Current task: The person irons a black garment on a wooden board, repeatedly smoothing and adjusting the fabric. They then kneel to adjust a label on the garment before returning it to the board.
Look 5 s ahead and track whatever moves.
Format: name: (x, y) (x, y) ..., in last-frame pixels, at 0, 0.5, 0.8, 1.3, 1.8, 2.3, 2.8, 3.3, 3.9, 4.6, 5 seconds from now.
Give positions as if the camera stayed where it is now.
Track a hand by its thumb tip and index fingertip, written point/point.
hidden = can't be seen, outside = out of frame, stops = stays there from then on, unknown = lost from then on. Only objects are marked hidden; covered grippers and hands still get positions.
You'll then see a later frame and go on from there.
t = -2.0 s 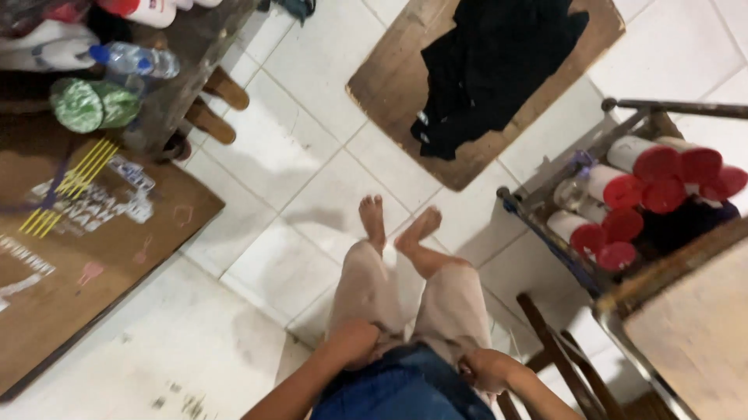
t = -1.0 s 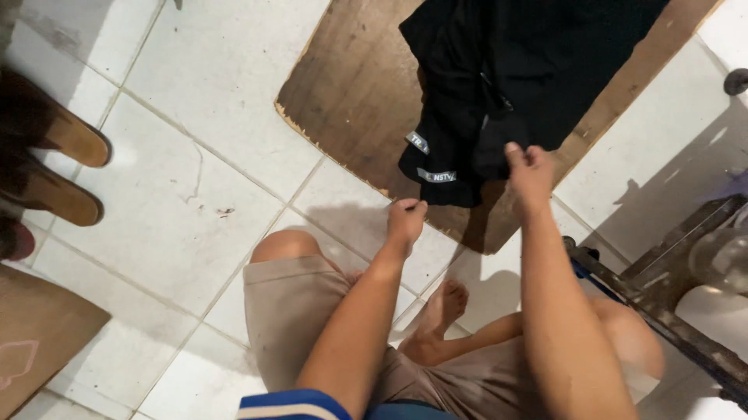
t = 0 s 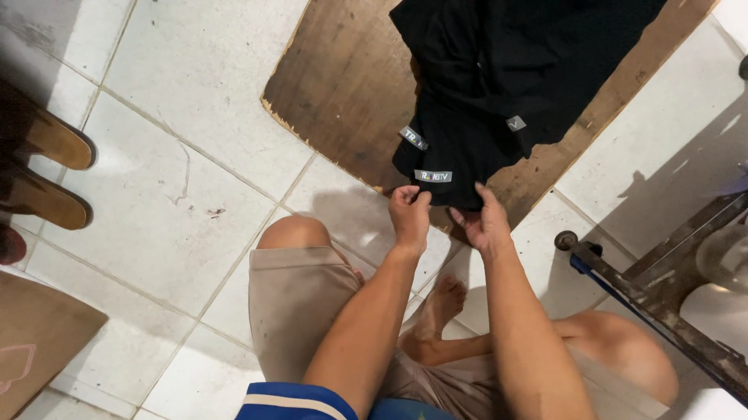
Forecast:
clear transfer film strip: (434, 176) (441, 171) (449, 174) (451, 172) (453, 170) (451, 167) (441, 168) (449, 173) (438, 170) (441, 163) (449, 163)
left hand: (428, 195)/(418, 191) (419, 197)/(414, 189) (454, 192)/(447, 175) (452, 180)/(449, 175) (449, 178)/(447, 177) (447, 177)/(446, 175) (431, 173)/(432, 173) (420, 178)/(420, 176) (434, 188)/(426, 174) (435, 192)/(435, 177) (439, 173)/(440, 167)
right hand: (475, 180)/(472, 189) (454, 185)/(467, 182) (451, 190)/(460, 187) (451, 187)/(462, 183) (452, 175)/(465, 175) (453, 176)/(465, 175) (461, 174)/(471, 175) (464, 176)/(472, 181) (477, 185)/(499, 172) (440, 167)/(442, 173) (445, 170)/(445, 173)

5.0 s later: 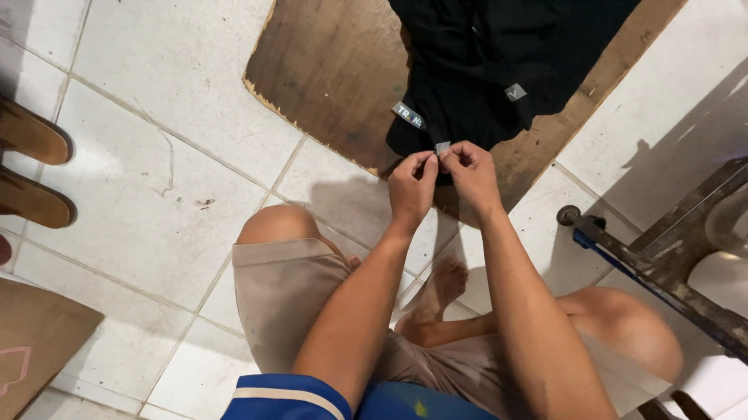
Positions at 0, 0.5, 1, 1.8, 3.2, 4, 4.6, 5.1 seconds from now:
black shirt with sleeve logo: (402, 129) (402, 129) (402, 129) (402, 129) (429, 119) (420, 119) stops
clear transfer film strip: (443, 148) (444, 148) (452, 151) (454, 140) (297, 113) stops
left hand: (434, 159)/(434, 153) (427, 159)/(429, 160) (418, 162)/(421, 164) (426, 163)/(421, 163) (431, 137)/(423, 145) (401, 136)/(404, 134) (411, 133)/(415, 124) (414, 139)/(417, 137)
right hand: (440, 156)/(439, 158) (449, 150)/(446, 154) (464, 153)/(460, 156) (472, 139)/(468, 139) (438, 151)/(441, 142) (437, 150)/(438, 142) (418, 113)/(427, 119) (430, 117)/(428, 121)

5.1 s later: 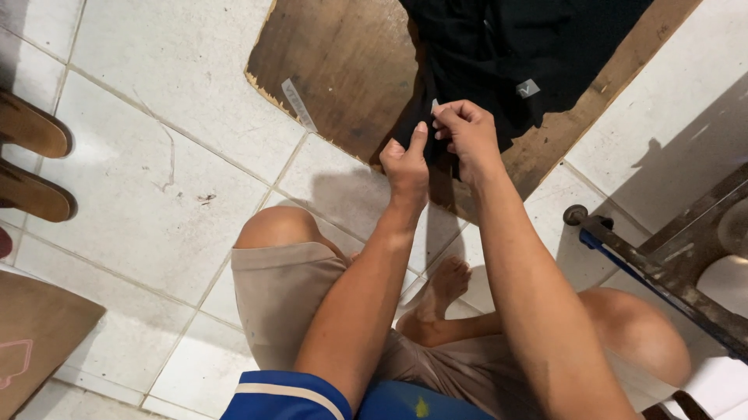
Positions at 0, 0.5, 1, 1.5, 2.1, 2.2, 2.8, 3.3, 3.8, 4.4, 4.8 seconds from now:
left hand: (418, 133)/(422, 131) (410, 128)/(409, 128) (436, 143)/(412, 116) (442, 139)/(416, 115) (435, 140)/(414, 128) (435, 142)/(417, 135) (434, 142)/(416, 126) (434, 143)/(416, 126) (430, 145)/(416, 125) (432, 148)/(417, 124) (398, 106)/(391, 116)
right hand: (436, 111)/(434, 115) (453, 139)/(454, 126) (442, 139)/(446, 127) (447, 130)/(450, 132) (450, 116)/(448, 120) (453, 112)/(449, 115) (452, 140)/(454, 134) (453, 154)/(435, 131) (457, 151)/(435, 127) (429, 134)/(437, 127) (429, 138)/(431, 135)

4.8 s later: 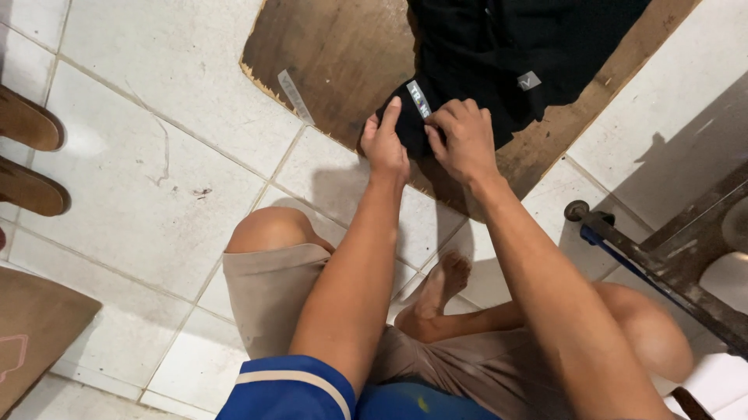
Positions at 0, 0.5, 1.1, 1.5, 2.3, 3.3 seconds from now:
black shirt with sleeve logo: (423, 98) (413, 103) (407, 107) (410, 108) (411, 108) (428, 98)
left hand: (397, 96)/(390, 107) (408, 116)/(399, 131) (408, 119)/(394, 133) (412, 117)/(398, 131) (411, 117)/(397, 130) (401, 117)/(391, 114)
right hand: (429, 129)/(430, 126) (413, 112)/(419, 104) (416, 97)/(419, 101) (419, 99)/(420, 100) (421, 103)/(425, 104) (493, 82)/(517, 53)

